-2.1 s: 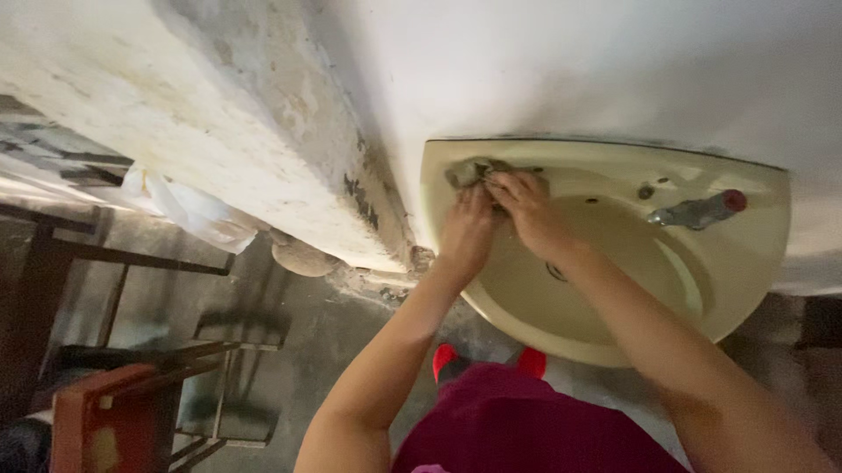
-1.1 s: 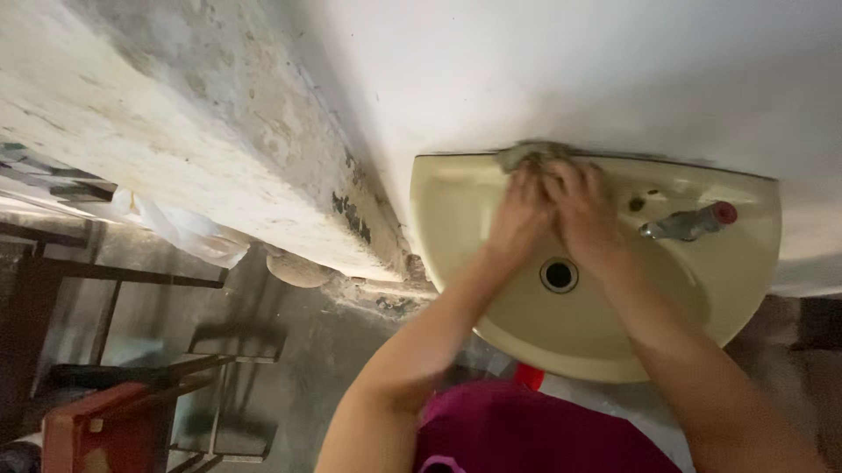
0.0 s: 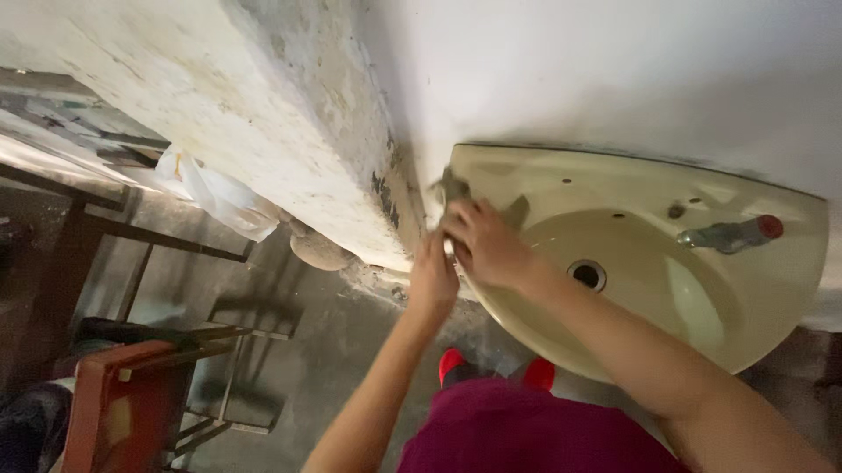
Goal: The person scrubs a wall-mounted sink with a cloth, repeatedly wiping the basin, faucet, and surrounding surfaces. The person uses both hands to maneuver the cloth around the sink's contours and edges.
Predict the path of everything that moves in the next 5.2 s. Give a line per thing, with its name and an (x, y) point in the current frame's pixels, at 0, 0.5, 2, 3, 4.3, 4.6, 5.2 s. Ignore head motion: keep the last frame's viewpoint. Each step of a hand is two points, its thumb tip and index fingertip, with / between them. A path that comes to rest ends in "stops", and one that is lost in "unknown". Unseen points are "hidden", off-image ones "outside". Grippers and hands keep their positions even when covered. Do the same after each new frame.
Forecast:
olive-green cleaning cloth: (467, 206) (459, 195) (536, 330) (641, 374) (789, 269) (799, 259) (811, 253)
left hand: (444, 253)/(444, 230) (439, 247)/(435, 211) (529, 357)/(528, 336) (619, 399)/(627, 388) (720, 372)/(748, 331) (741, 363)/(769, 323) (722, 363)/(747, 320)
right hand: (453, 247)/(443, 229) (438, 225)/(435, 211) (534, 373)/(532, 328) (630, 410)/(633, 377) (779, 284)/(790, 269) (774, 280)/(788, 269) (796, 277)/(803, 263)

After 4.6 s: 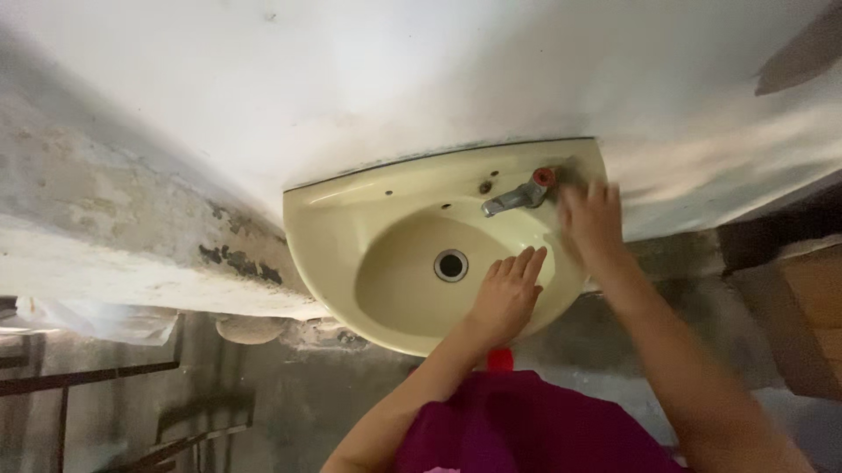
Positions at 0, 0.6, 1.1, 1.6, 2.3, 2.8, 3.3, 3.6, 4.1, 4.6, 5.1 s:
olive-green cleaning cloth: (572, 184) (578, 176) (536, 271) (442, 336) (362, 322) (305, 243) (408, 191) (307, 218) (383, 173) (314, 246) (433, 188)
left hand: (536, 291)/(539, 249) (525, 296)/(525, 253) (483, 325)/(486, 295) (402, 342)/(407, 313) (334, 323)/(340, 303) (300, 289)/(292, 255) (324, 281)/(317, 247) (305, 268)/(297, 239) (308, 263)/(297, 234) (281, 277)/(279, 253) (314, 285)/(310, 257)
right hand: (562, 208)/(570, 194) (577, 199)/(577, 185) (542, 298)/(530, 277) (413, 344)/(408, 321) (353, 335)/(351, 313) (304, 276)/(292, 272) (395, 224)/(389, 208) (323, 249)/(313, 235) (365, 179)/(365, 158) (295, 272)/(286, 259) (415, 212)/(416, 195)

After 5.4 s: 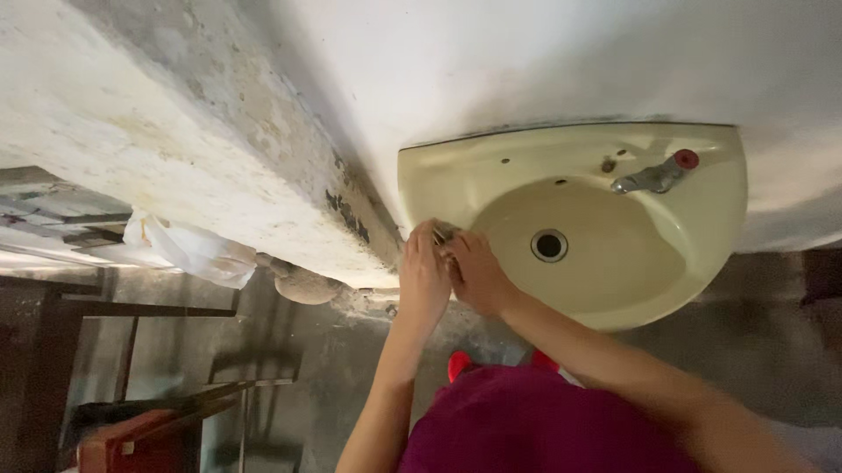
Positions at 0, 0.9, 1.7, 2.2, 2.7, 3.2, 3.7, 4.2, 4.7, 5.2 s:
olive-green cleaning cloth: (449, 240) (599, 285) (721, 219) (726, 203) (726, 187) (756, 148) (747, 240) (676, 282) (595, 300) (472, 275)
left hand: (435, 251)/(437, 227) (518, 279)/(524, 265) (670, 286)/(673, 240) (727, 269)/(727, 221) (727, 261)/(727, 227) (739, 220)/(746, 181) (721, 304)/(748, 270) (645, 330)/(676, 310) (597, 345)/(615, 325) (465, 310)/(473, 295)
right hand: (451, 262)/(447, 252) (587, 274)/(585, 250) (699, 263)/(717, 214) (710, 247)/(711, 210) (714, 219)/(707, 193) (744, 167)/(752, 146) (724, 279)/(731, 248) (655, 307)/(661, 291) (594, 327)/(596, 305) (471, 307)/(472, 284)

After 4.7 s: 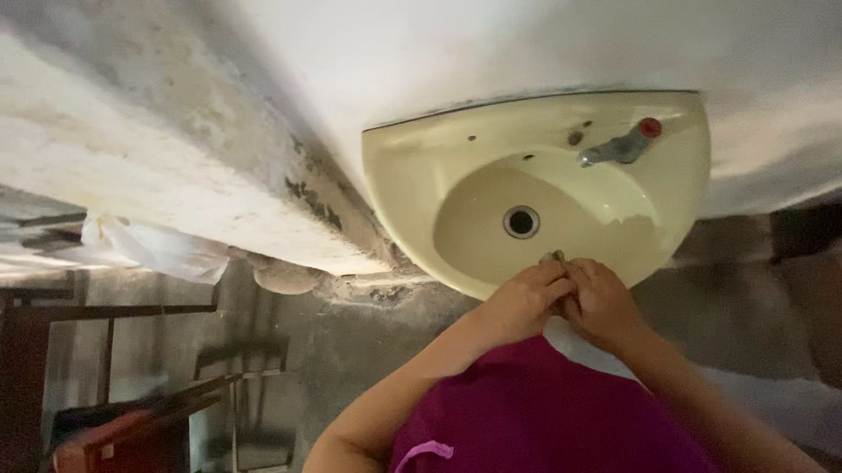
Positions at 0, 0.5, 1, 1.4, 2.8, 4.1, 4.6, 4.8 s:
olive-green cleaning cloth: (555, 264) (431, 247) (601, 259) (581, 264) (401, 174) (469, 160) (500, 164) (439, 172)
left hand: (557, 309)/(573, 287) (424, 283)/(431, 267) (593, 306)/(613, 289) (573, 301)/(590, 288) (391, 215)/(392, 185) (464, 196)/(462, 166) (487, 187)/(492, 170) (427, 205)/(432, 187)
right hand: (556, 291)/(558, 269) (433, 280)/(434, 257) (605, 300)/(598, 260) (575, 302)/(576, 271) (396, 194)/(382, 160) (467, 177)/(454, 151) (484, 181)/(488, 156) (422, 195)/(421, 175)

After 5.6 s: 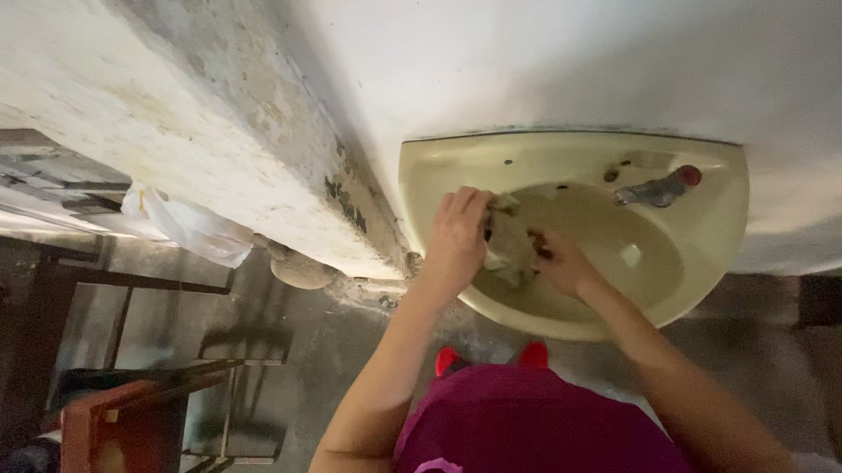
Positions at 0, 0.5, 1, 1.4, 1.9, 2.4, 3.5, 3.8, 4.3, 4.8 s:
olive-green cleaning cloth: (508, 242) (482, 201) (403, 149) (406, 210) (470, 270) (644, 298) (733, 185) (728, 183) (734, 188) (651, 317)
left hand: (476, 219)/(488, 194) (473, 244)/(473, 223) (400, 247)/(384, 220) (378, 244)/(364, 221) (445, 257)/(436, 226) (567, 325)/(570, 303) (659, 302)/(666, 267) (653, 307)/(658, 272) (633, 315)/(637, 283) (615, 324)/(624, 278)
right hand: (523, 255)/(529, 239) (480, 213)/(480, 187) (381, 193)/(380, 177) (411, 265)/(422, 256) (467, 326)/(445, 294) (654, 337)/(647, 305) (711, 212)/(738, 181) (709, 226)/(722, 192) (700, 238)/(718, 205) (678, 334)/(673, 320)

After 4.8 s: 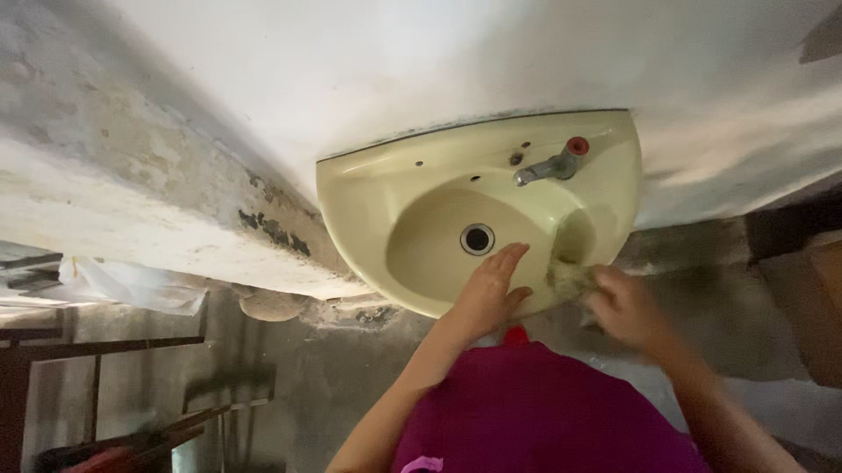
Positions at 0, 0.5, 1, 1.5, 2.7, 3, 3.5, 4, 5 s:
olive-green cleaning cloth: (572, 279) (526, 291) (515, 294) (446, 303) (546, 280) (495, 301) (520, 297) (445, 310) (345, 210)
left hand: (527, 293)/(526, 248) (502, 304)/(509, 279) (442, 298)/(443, 280) (411, 289)/(417, 274) (420, 289)/(424, 275) (419, 287)/(424, 274) (435, 293)/(438, 279) (395, 284)/(400, 268) (331, 228)/(306, 205)
right hand: (596, 290)/(592, 277) (529, 287)/(535, 278) (506, 301)/(508, 294) (424, 309)/(434, 298) (540, 303)/(532, 284) (488, 312)/(490, 297) (519, 319)/(506, 299) (432, 323)/(431, 302) (337, 223)/(325, 206)

